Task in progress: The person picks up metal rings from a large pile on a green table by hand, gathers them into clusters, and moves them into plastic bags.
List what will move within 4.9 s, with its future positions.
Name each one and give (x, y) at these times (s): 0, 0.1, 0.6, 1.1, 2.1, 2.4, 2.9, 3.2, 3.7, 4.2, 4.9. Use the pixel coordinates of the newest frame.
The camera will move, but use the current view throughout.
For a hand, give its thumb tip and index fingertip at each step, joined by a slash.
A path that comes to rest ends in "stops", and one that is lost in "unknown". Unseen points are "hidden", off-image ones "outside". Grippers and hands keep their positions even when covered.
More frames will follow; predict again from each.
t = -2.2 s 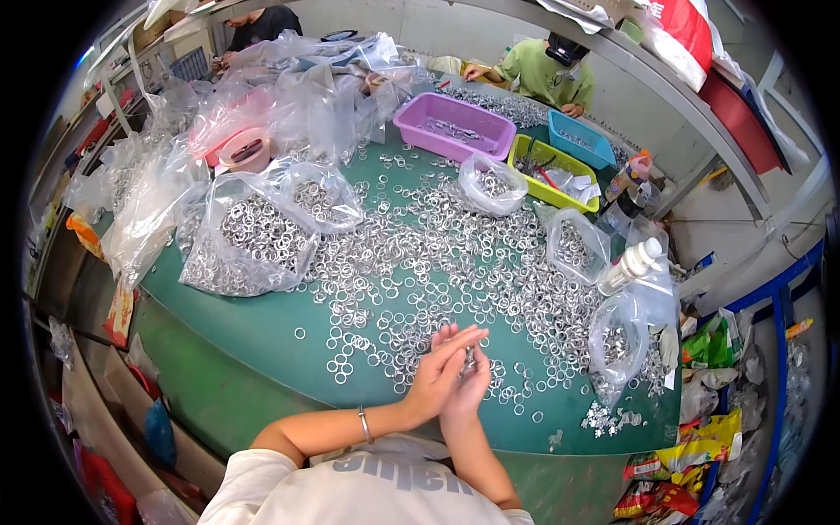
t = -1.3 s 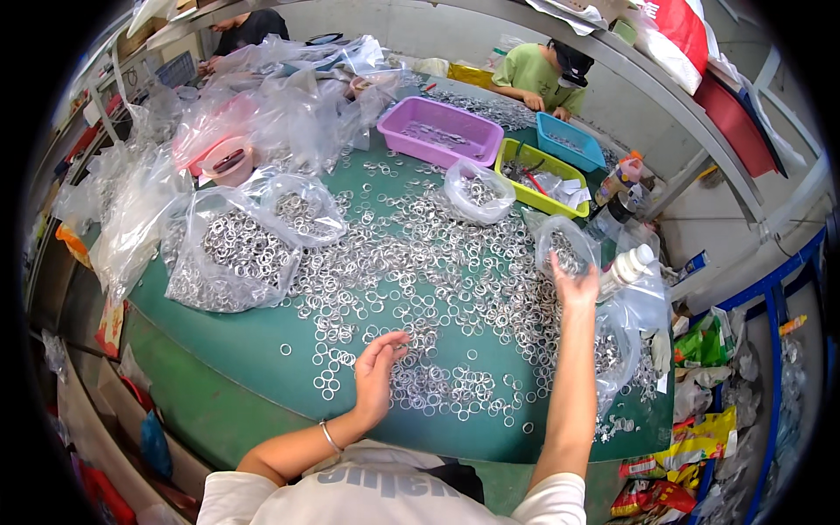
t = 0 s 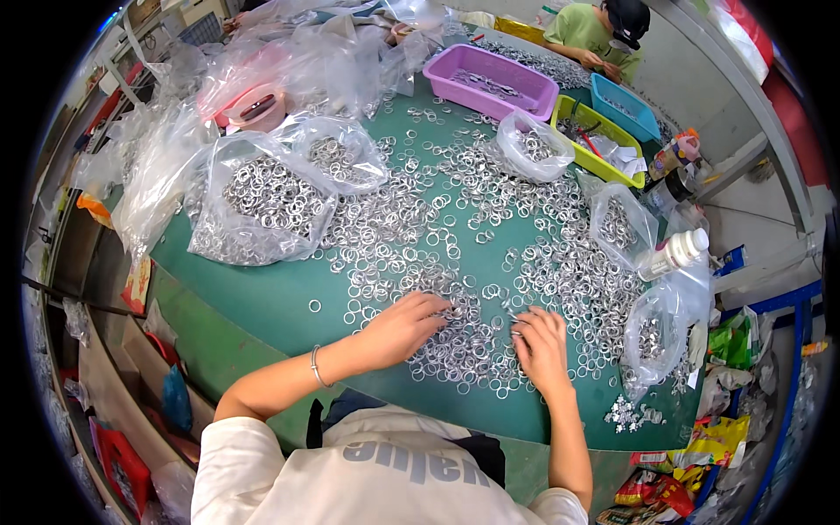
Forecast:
small bunch of silver metal rings: hidden hidden hidden hidden hidden (439, 308) (425, 319) (419, 325) (400, 329) hidden hidden
left hand: (433, 330)/(448, 315) (431, 333)/(444, 311) (406, 338)/(418, 314) (419, 357)/(442, 338) (450, 315)/(454, 304) (451, 312)/(455, 303) (432, 322)/(447, 312) (434, 332)/(447, 320) (418, 329)/(431, 324) (409, 340)/(416, 328) (413, 351)/(412, 339)
right hand: (517, 337)/(517, 327) (523, 340)/(529, 325) (506, 356)/(508, 342) (475, 313)/(481, 313) (509, 314)/(514, 313) (495, 336)/(503, 332) (528, 341)/(533, 329) (557, 332)/(563, 321) (568, 335)/(564, 329) (544, 330)/(547, 321) (487, 346)/(483, 349)

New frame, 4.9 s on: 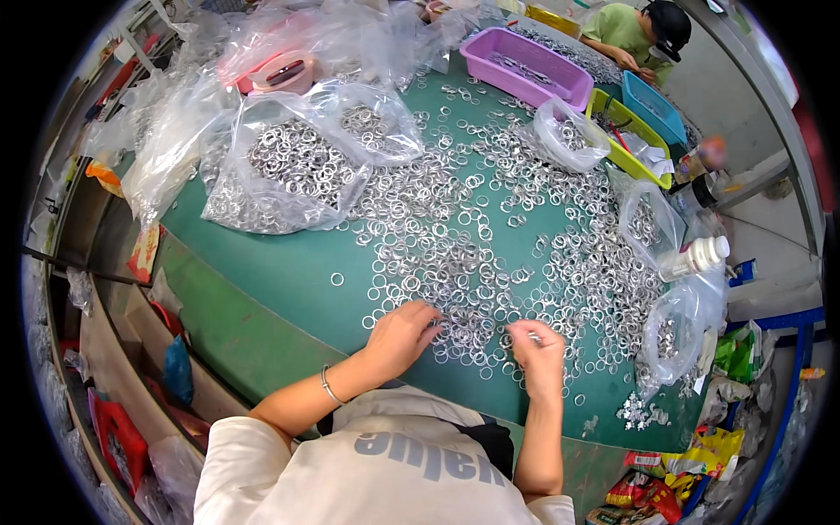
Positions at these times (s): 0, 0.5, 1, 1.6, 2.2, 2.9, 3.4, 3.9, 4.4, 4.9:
small bunch of silver metal rings: hidden (417, 313) hidden hidden hidden hidden (456, 311) (447, 313) (455, 336) hidden
small star-shaped metal piece: hidden hidden hidden hidden hidden (486, 300) (485, 324) (502, 330) (614, 390) hidden
left hand: (438, 332)/(437, 319) (428, 317)/(424, 307) (432, 324)/(430, 317) (426, 315)/(430, 301) (428, 286)/(437, 274) (475, 296)/(483, 287) (477, 310)/(484, 305) (472, 317)/(476, 308) (479, 343)/(488, 331) (472, 344)/(479, 331)
right hand: (515, 331)/(510, 334) (521, 320)/(515, 323) (451, 324)/(454, 310) (457, 307)/(461, 295) (498, 299)/(506, 297) (484, 313)/(496, 296) (480, 330)/(489, 319) (489, 335)/(495, 323) (619, 392)/(618, 392) (559, 359)/(567, 349)

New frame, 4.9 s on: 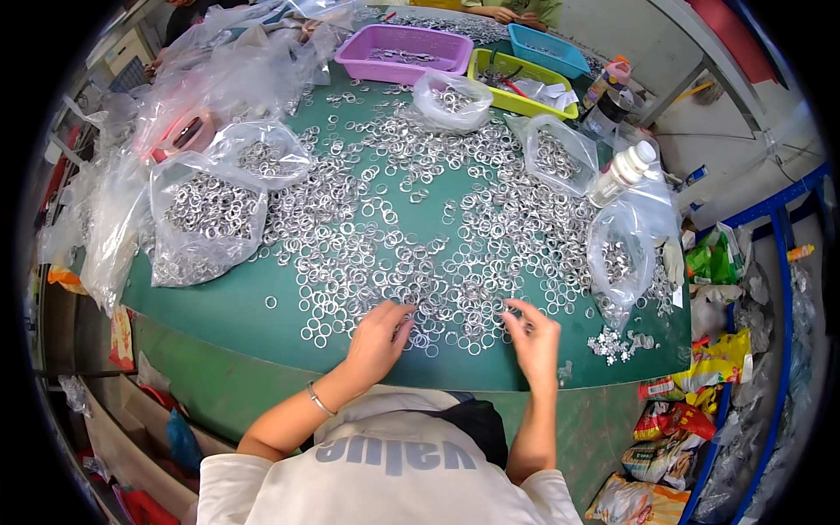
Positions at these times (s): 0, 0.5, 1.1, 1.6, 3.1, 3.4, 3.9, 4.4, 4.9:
small bunch of silver metal rings: hidden hidden (341, 310) hidden hidden (359, 340) (332, 323) (327, 318) (323, 313)
left hand: (409, 327)/(411, 313) (394, 322)/(393, 309) (361, 303)/(369, 303) (384, 321)/(396, 329) (387, 316)/(414, 317) (354, 318)/(370, 311) (321, 300)/(343, 297) (346, 293)/(340, 286) (331, 308)/(330, 300)
right hand: (504, 316)/(510, 304) (491, 320)/(496, 309) (446, 314)/(450, 308) (400, 334)/(399, 318) (381, 327)/(374, 326) (381, 296)/(376, 285) (381, 282)/(381, 281) (360, 260)/(357, 244) (403, 246)/(408, 260)

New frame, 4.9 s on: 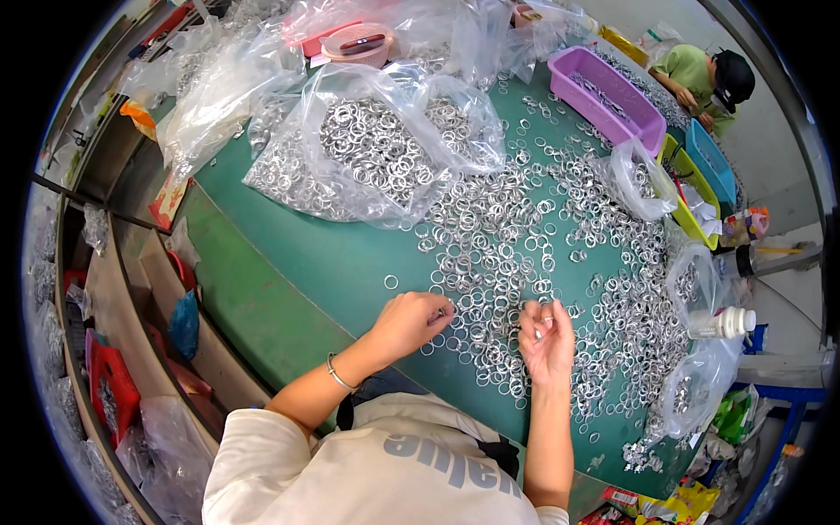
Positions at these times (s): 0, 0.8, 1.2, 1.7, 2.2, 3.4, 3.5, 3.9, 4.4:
small bunch of silver metal rings: (436, 315) hidden hidden (418, 309) hidden (406, 318) (413, 315) (455, 364) (481, 375)
left hand: (447, 315)/(449, 306) (439, 294)/(446, 297) (444, 310)/(446, 299) (431, 287)/(440, 292) (444, 278)/(446, 258) (424, 280)/(429, 304) (427, 280)/(438, 295) (481, 348)/(498, 340) (508, 359)/(515, 343)
right hand: (551, 299)/(550, 315) (479, 310)/(483, 301) (486, 317)/(488, 311) (480, 283)/(483, 270) (501, 329)/(504, 327) (547, 361)/(547, 355) (555, 368)/(555, 363) (602, 388)/(601, 375) (602, 393)/(601, 389)

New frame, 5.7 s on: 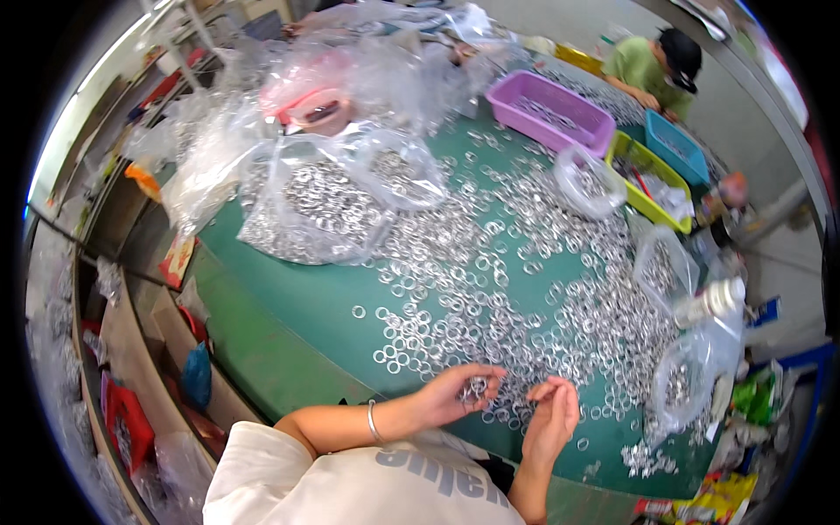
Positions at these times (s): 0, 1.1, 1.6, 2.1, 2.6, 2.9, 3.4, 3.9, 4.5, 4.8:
small bunch of silver metal rings: (475, 388) (675, 286) hidden hidden hidden hidden hidden hidden hidden hidden
small silver metal part: hidden hidden hidden hidden hidden hidden hidden hidden (532, 334) (504, 337)
left hand: (486, 370)/(504, 375) (472, 357)/(485, 328) (551, 245)/(563, 223) (589, 276)/(591, 249) (562, 308)/(572, 283) (507, 316)/(524, 295) (551, 334)/(574, 312) (519, 337)/(545, 327) (518, 373)/(539, 345) (502, 348)/(511, 331)
right hand: (562, 385)/(549, 378) (678, 288)/(667, 276) (647, 324)/(668, 322) (639, 309)/(653, 309) (583, 304)/(600, 293) (541, 317)/(548, 305) (620, 294)/(627, 277) (603, 294)/(616, 286) (545, 344)/(541, 330) (513, 331)/(499, 330)

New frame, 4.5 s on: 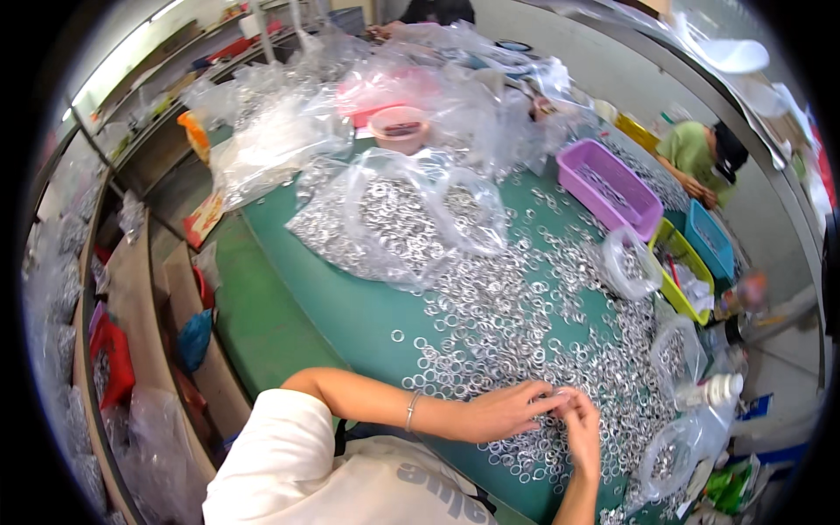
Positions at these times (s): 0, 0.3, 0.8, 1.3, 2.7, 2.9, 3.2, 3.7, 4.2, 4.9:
small silver metal part: (554, 392) (529, 389) (508, 379) (328, 161) hidden hidden hidden hidden hidden hidden
left hand: (535, 424)/(560, 403) (525, 399)/(537, 386) (498, 379)/(514, 376) (322, 171)/(330, 154) unknown
right hand: (562, 403)/(561, 390) (538, 386)/(525, 382) (567, 386)/(570, 380) (549, 403)/(553, 396) (484, 414)/(515, 385) (505, 436)/(519, 411) (569, 405)/(592, 391) (497, 428)/(526, 399) (556, 407)/(560, 399) (563, 418)/(571, 414)

